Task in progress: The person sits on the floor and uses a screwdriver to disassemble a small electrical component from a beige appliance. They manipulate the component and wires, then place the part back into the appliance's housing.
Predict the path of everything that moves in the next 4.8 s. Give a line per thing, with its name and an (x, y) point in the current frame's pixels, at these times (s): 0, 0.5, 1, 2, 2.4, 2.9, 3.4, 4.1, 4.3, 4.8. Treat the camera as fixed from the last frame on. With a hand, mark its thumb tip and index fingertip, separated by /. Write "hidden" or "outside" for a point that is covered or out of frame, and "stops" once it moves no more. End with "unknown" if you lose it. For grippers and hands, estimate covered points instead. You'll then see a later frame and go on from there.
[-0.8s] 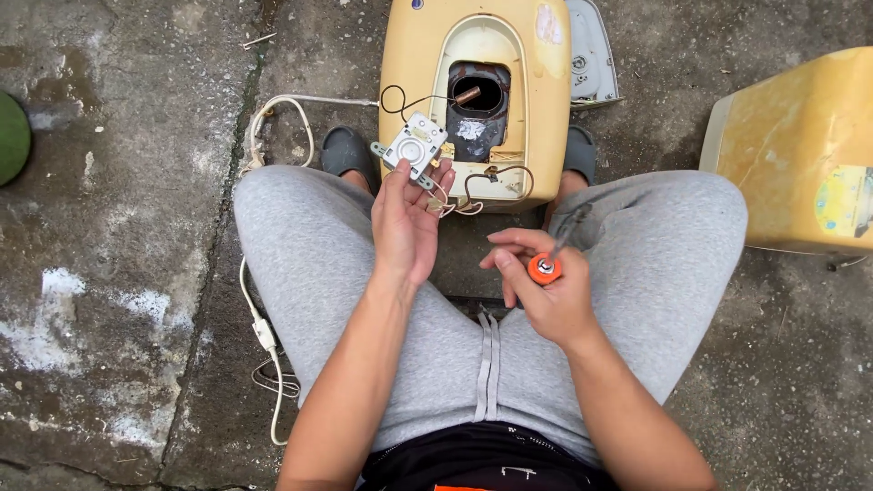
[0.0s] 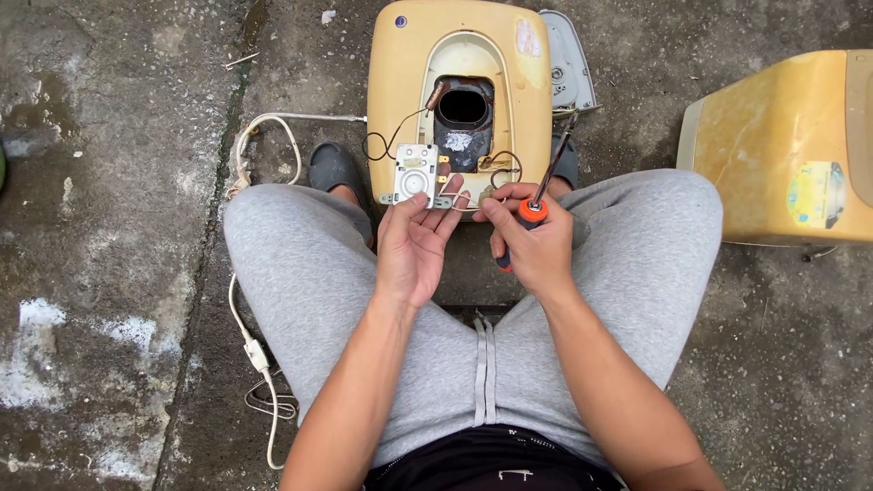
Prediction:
gray metal thermostat with copper probe: (416, 176) (422, 178) (418, 182) (432, 192) (441, 198) (438, 195) (427, 190) (465, 206) (469, 207) (471, 209)
screwdriver with orange and blue handle: (533, 209) (552, 200) (607, 246) (573, 218) (556, 231) (578, 216) (579, 214) (549, 223) stops
white and brown wires with connectors: (488, 195) (494, 197) (495, 207) (508, 210) (505, 215) (506, 205) (504, 205) (491, 244) stops
left hand: (421, 194)/(420, 186) (430, 199)/(435, 178) (426, 205)/(428, 179) (440, 214)/(428, 196) (451, 222)/(435, 205) (448, 218)/(433, 201) (437, 215)/(424, 196) (458, 231)/(450, 204) (463, 235)/(458, 208) (466, 236)/(462, 209)
right hand: (488, 202)/(497, 197) (523, 200)/(509, 185) (555, 224)/(558, 216) (529, 217)/(537, 206) (498, 234)/(522, 215) (527, 206)/(536, 200) (531, 207)/(534, 201) (506, 231)/(504, 227) stops

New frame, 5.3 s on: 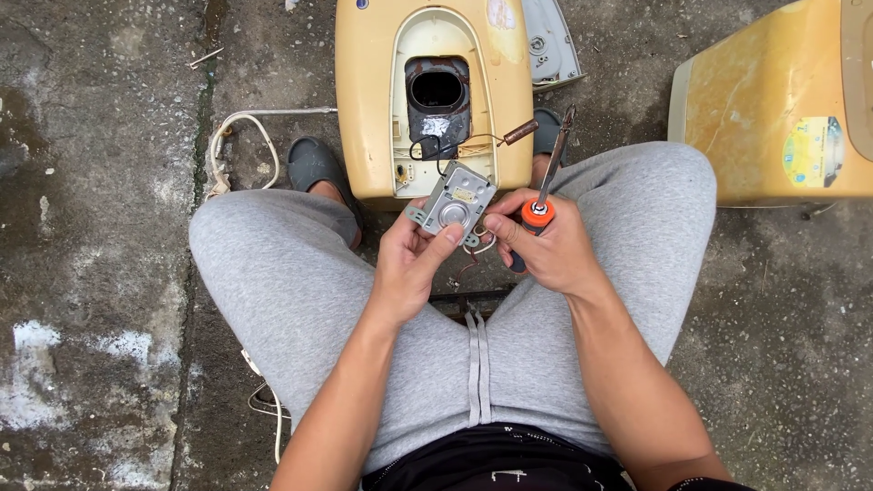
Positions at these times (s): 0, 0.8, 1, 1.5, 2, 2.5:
gray metal thermostat with copper probe: (457, 203) (452, 210) (449, 224) (450, 227) (409, 212) (404, 209)
screwdriver with orange and blue handle: (539, 210) (545, 211) (542, 230) (536, 229) (582, 206) (574, 214)
left hand: (458, 229)/(453, 204) (449, 232)/(449, 206) (453, 235)/(445, 209) (458, 244)/(445, 214) (411, 214)/(417, 204) (387, 211)/(409, 205)
right hand: (488, 216)/(492, 216) (495, 226)/(495, 216) (492, 233)/(491, 228) (489, 238)/(493, 233) (535, 202)/(522, 186) (526, 214)/(520, 195)

